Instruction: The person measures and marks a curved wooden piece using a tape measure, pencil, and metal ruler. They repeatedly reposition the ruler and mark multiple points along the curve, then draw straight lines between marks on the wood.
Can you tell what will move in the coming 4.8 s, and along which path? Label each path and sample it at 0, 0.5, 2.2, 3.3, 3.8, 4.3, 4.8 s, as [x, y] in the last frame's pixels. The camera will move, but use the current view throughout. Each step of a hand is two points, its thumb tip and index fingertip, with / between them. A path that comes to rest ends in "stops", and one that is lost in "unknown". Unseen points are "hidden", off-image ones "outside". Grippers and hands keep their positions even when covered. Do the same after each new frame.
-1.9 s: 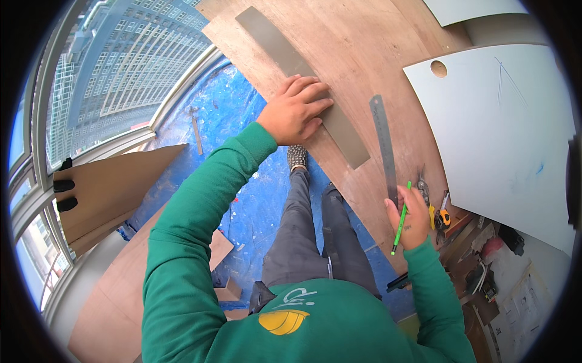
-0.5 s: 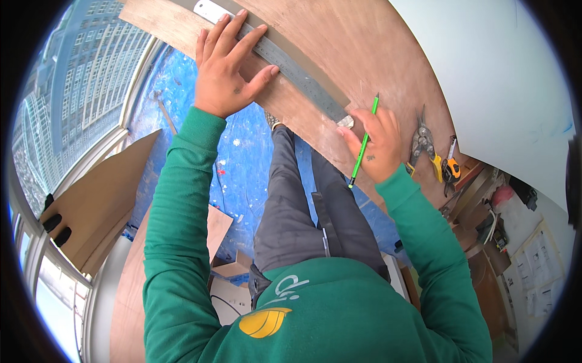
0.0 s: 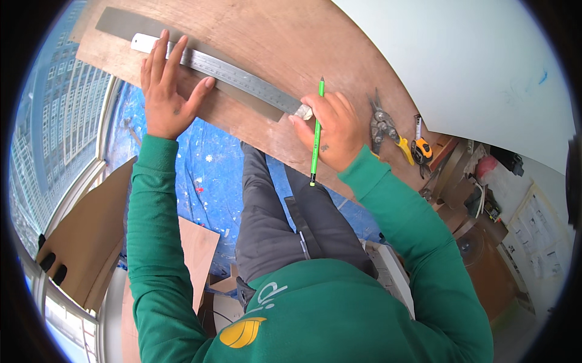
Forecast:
thin grey-brown laminate strip: [196, 54] [196, 54] [196, 54] [190, 54] [168, 83] [171, 82] [131, 15]
steel ruler: [224, 72] [256, 36] [258, 30] stops
green pencil: [317, 132] [350, 100] [348, 91] [393, 126] [395, 120] [384, 120] [382, 118]
yellow and black tape measure: [421, 149] [421, 149] [294, 65] [356, 104] [358, 96] [344, 98] [343, 97]
left hand: [211, 77]/[187, 36] [207, 75]/[186, 38] [234, 82]/[227, 59] [187, 72]/[203, 43] [168, 112]/[173, 104] [172, 112]/[175, 104] [122, 93]/[107, 87]
right hand: [297, 118]/[305, 100] [338, 86]/[352, 73] [306, 81]/[304, 40] [359, 118]/[358, 84] [361, 107]/[364, 75] [349, 111]/[351, 78] [345, 109]/[348, 77]

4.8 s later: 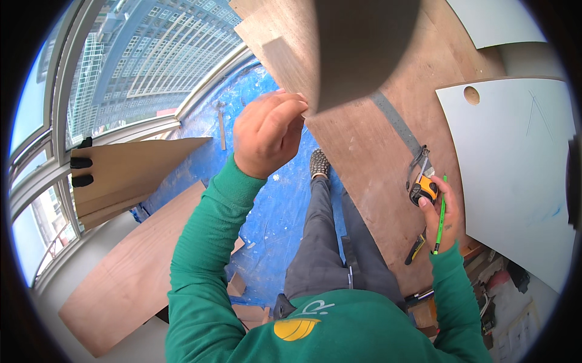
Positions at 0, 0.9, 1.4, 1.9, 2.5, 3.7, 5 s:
thin grey-brown laminate strip: [341, 59] [332, 106] [329, 93] stops
steel ruler: [396, 119] [396, 119] [396, 119] [396, 119] [396, 119] [380, 96] [393, 93]
green pencil: [442, 214] [445, 206] [396, 130] [359, 83] [366, 79] [399, 125] [389, 116]
yellow and black tape measure: [425, 190] [425, 181] [375, 109] [340, 67] [344, 65] stops
left hand: [301, 108]/[304, 100] [315, 89]/[303, 76] [325, 111]/[299, 81] [329, 113]/[312, 86] [328, 112]/[315, 83] stops
right hand: [423, 199]/[433, 177] [424, 190]/[433, 166] [389, 122]/[374, 100] [357, 76]/[336, 64] [365, 75]/[342, 58] [394, 119]/[403, 109] [360, 105]/[356, 91]

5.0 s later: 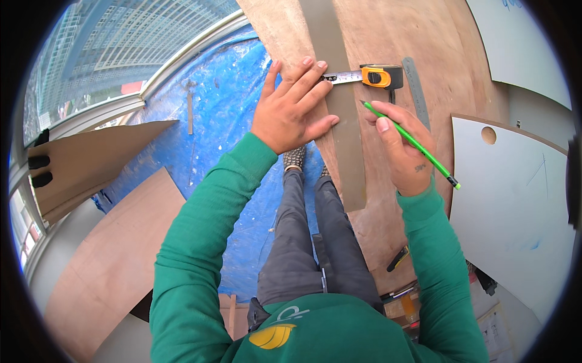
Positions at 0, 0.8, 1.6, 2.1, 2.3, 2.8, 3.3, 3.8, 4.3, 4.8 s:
green pencil: [412, 142] [381, 131] [379, 130] [381, 130] [381, 130] [379, 130] [380, 130] [380, 131] [436, 116] [404, 102]
right hand: [382, 122]/[379, 105] [348, 101]/[354, 94] [347, 98]/[351, 92] [347, 97]/[353, 92] [347, 97]/[353, 92] [347, 98]/[352, 92] [347, 98]/[351, 94] [348, 99]/[352, 93] [397, 84]/[410, 62] [377, 88]/[380, 60]

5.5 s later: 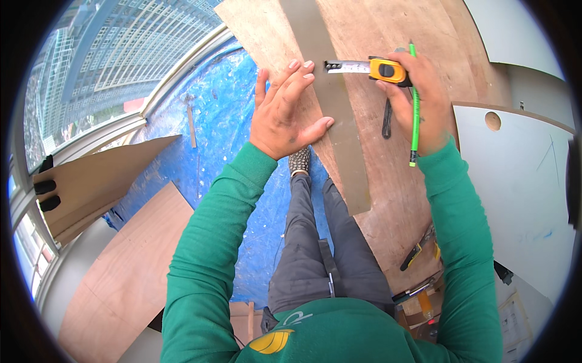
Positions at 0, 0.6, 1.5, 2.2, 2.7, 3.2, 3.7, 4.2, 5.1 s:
thin grey-brown laminate strip: [334, 98] [334, 98] [334, 98] [350, 119] [377, 127] [399, 154] stops
steel ruler: [415, 110] [415, 110] [425, 119] [429, 123] [406, 151] [373, 143] [373, 149] [372, 156] [367, 158]
green pencil: [416, 104] [450, 27] [435, 182] [450, 183] [434, 214] [395, 208] [408, 235] [394, 233] [390, 237]
yellow and black tape measure: [389, 71] [446, 11] [447, 24] hidden hidden hidden hidden hidden hidden
left hand: [327, 120]/[315, 78] [323, 117]/[315, 77] [326, 114]/[321, 81] [354, 154]/[338, 113] [365, 152]/[360, 110] [358, 153]/[372, 121] [361, 151]/[372, 118] [357, 160]/[371, 123] [348, 157]/[368, 130]
right hand: [386, 85]/[390, 58] [440, 16]/[452, 6] [423, 162]/[436, 157] [436, 163]/[445, 160] [409, 195]/[422, 186] [380, 193]/[391, 184] [393, 217]/[408, 213] [382, 216]/[395, 213] [379, 222]/[390, 217]

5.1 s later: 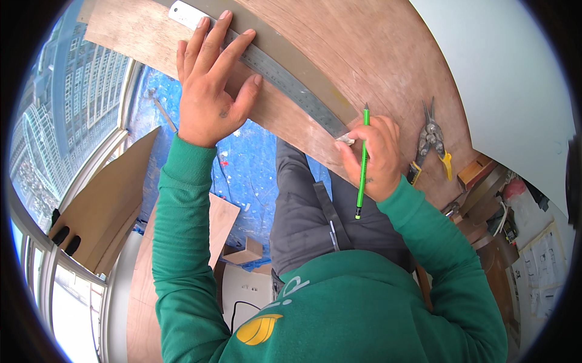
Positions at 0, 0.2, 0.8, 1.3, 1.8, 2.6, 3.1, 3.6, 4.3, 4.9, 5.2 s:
steel ruler: [270, 68] [267, 80] [264, 85] [267, 75] [268, 73] [264, 63] [261, 53] [274, 50] [274, 50] [273, 49] [275, 54]
left hand: [255, 78]/[255, 36] [231, 76]/[240, 56] [225, 70]/[231, 69] [224, 66]/[253, 46] [230, 60]/[253, 42] [180, 35]/[166, 13] [183, 22]/[170, 9] [203, 6]/outside [206, 7]/outside [199, 2]/outside [196, 3]/outside
right hand: [344, 144]/[351, 134] [344, 145]/[351, 133] [334, 154]/[348, 134] [330, 148]/[346, 127] [340, 140]/[350, 126] [343, 139]/[354, 128] [344, 137]/[356, 129] [344, 137]/[356, 130] [343, 141]/[356, 134] [340, 138]/[353, 130] [339, 138]/[352, 129]

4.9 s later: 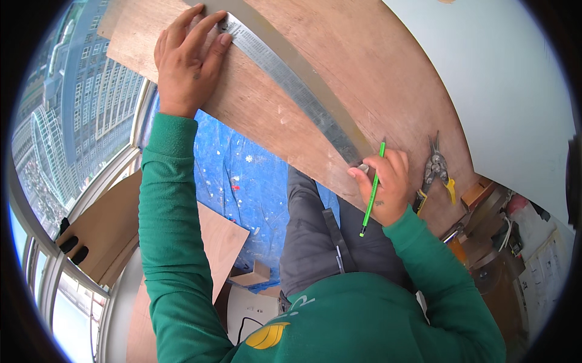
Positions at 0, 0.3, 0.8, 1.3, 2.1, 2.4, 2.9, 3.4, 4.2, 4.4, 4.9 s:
left hand: [225, 36]/[224, 13] [222, 36]/[221, 14] [221, 34]/[219, 14] [220, 35]/[219, 14] [217, 35]/[217, 14] [222, 36]/[222, 15] [231, 37]/[228, 15] [229, 41]/[222, 20] [226, 37]/[215, 14] [224, 38]/[213, 16] [227, 40]/[213, 20]

